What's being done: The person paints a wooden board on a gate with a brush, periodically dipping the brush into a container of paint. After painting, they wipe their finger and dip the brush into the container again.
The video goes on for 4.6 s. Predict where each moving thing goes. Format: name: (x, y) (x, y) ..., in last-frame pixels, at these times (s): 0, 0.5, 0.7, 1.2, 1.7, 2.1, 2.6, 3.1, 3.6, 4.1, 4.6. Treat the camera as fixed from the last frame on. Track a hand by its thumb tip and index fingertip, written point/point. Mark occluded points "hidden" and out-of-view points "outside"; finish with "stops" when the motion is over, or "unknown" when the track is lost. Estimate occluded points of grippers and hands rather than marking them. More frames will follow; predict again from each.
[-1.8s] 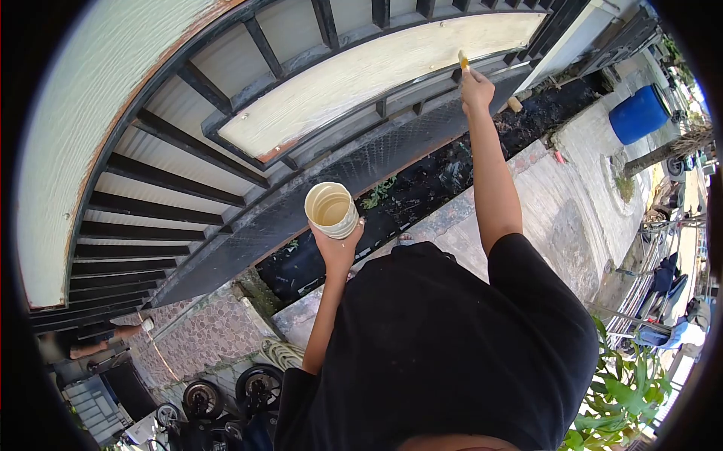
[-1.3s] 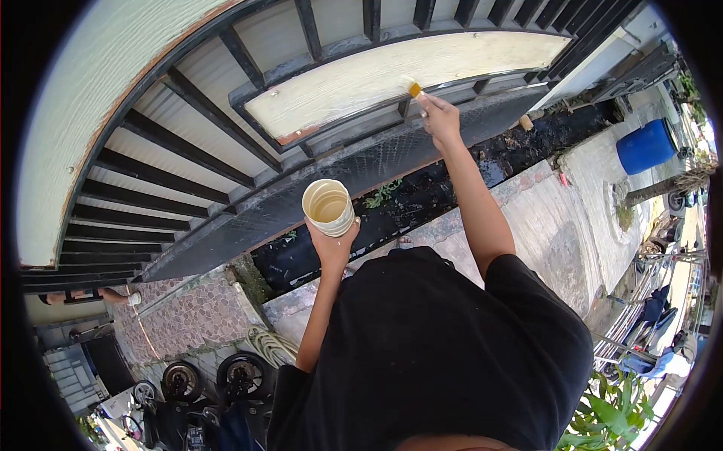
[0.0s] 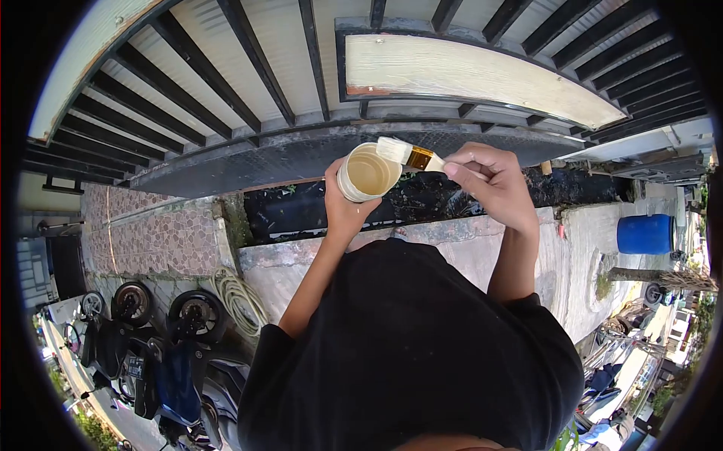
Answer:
cream plastic paint cup: (367, 173) (370, 187) (367, 185) (368, 187) (369, 198) (371, 205) (377, 206) (376, 201) (382, 180) (389, 182) (391, 183)
wooden paintbrush with red tip: (435, 163) (404, 182) (403, 184) (380, 192) (378, 219) (380, 225) (390, 227) (391, 221) (441, 175) (445, 173) (418, 187)
left hand: (380, 193)/(346, 160) (382, 191)/(347, 155) (379, 188)/(342, 149) (376, 185)/(341, 140) (382, 199)/(343, 149) (385, 207)/(345, 158) (392, 212)/(352, 158) (391, 207)/(352, 152) (391, 209)/(355, 161) (397, 211)/(364, 171) (395, 213)/(367, 172)
right hand: (447, 165)/(447, 168) (408, 185)/(410, 176) (407, 196)/(408, 180) (389, 200)/(393, 180) (398, 223)/(390, 208) (405, 232)/(404, 218) (414, 234)/(412, 220) (410, 222)/(400, 206) (467, 158)/(460, 156) (473, 166)/(462, 163) (427, 203)/(422, 188)

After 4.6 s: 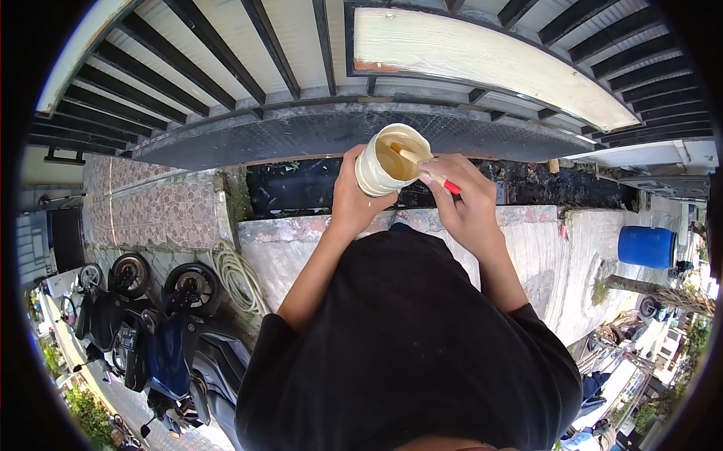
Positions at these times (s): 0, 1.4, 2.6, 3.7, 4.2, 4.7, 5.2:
cream plastic paint cup: (392, 160) (389, 157) (354, 167) (358, 161) stops
wooden paintbrush with red tip: (419, 162) (439, 146) (386, 86) (381, 81) stops
left hand: (395, 191)/(368, 147) (400, 187)/(370, 147) (370, 195)/(336, 161) (374, 191)/(340, 156) stops
right hand: (427, 181)/(423, 163) (471, 145)/(458, 141) (392, 95)/(394, 92) (389, 91)/(392, 87) (391, 87)/(393, 83) stops

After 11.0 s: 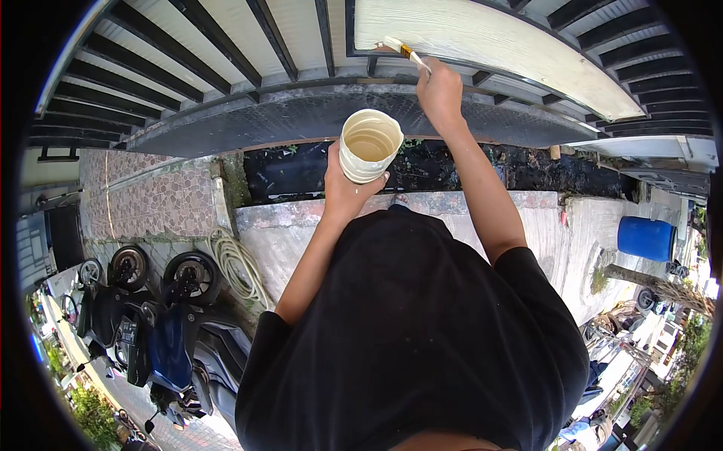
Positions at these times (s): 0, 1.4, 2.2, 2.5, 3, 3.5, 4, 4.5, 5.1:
wooden paintbrush with red tip: (413, 56) (439, 64) (437, 62) (453, 77) (391, 71) (415, 72) (413, 66) (415, 64) (437, 65)
right hand: (422, 69)/(424, 66) (445, 76)/(448, 73) (444, 74)/(447, 69) (456, 88)/(459, 87) (393, 76)/(396, 74) (416, 77)/(420, 81) (413, 72)/(418, 79) (417, 71)/(424, 77) (440, 71)/(445, 79)

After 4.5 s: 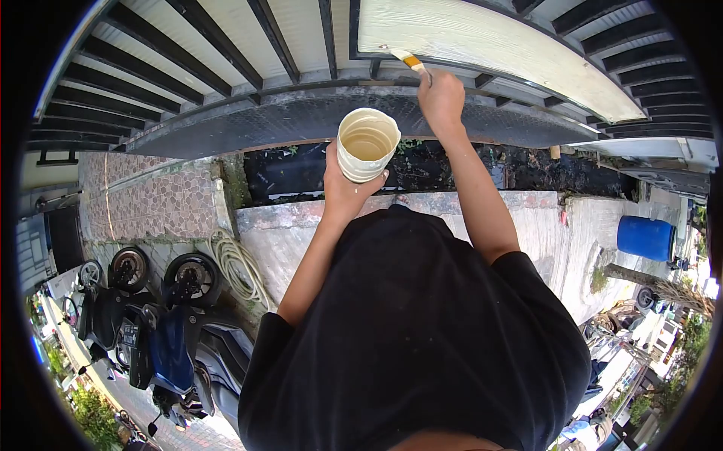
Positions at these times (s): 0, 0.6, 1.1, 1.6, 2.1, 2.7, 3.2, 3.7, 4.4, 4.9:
cream plastic paint cup: (367, 144) (372, 144) (373, 145) (365, 145) (357, 145) (362, 145) (368, 144) (352, 144) (350, 143) (344, 144)
wooden paintbrush with red tip: (419, 68) (441, 69) (426, 70) (492, 82) (408, 73) (506, 82) (427, 68) (426, 75) (427, 76) (403, 73)
left hand: (386, 173)/(350, 136) (392, 174)/(358, 138) (395, 174)/(361, 140) (387, 174)/(353, 139) (383, 171)/(349, 140) (388, 173)/(355, 141) (395, 173)/(362, 139) (381, 171)/(347, 140) (378, 169)/(344, 140) (371, 169)/(335, 139)
right hand: (421, 74)/(428, 80) (444, 74)/(449, 83) (433, 73)/(436, 81) (493, 90)/(495, 86) (415, 78)/(412, 73) (505, 83)/(504, 80) (430, 70)/(426, 67) (433, 80)/(429, 77) (439, 83)/(437, 80) (411, 82)/(413, 78)

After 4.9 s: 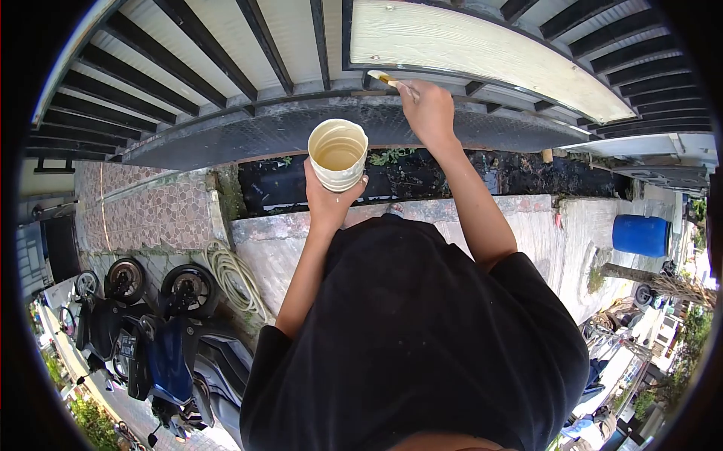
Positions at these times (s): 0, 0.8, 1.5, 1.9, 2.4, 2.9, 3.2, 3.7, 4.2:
wooden paintbrush with red tip: (394, 83) (385, 68) (399, 69) (400, 71) (385, 90) (382, 84) (371, 81) (377, 89) (367, 82)
right hand: (402, 92)/(404, 88) (386, 70)/(390, 65) (405, 72)/(409, 68) (406, 74)/(412, 72) (392, 90)/(391, 98) (391, 85)/(383, 90) (374, 88)/(364, 86) (381, 93)/(373, 92) (368, 88)/(362, 88)

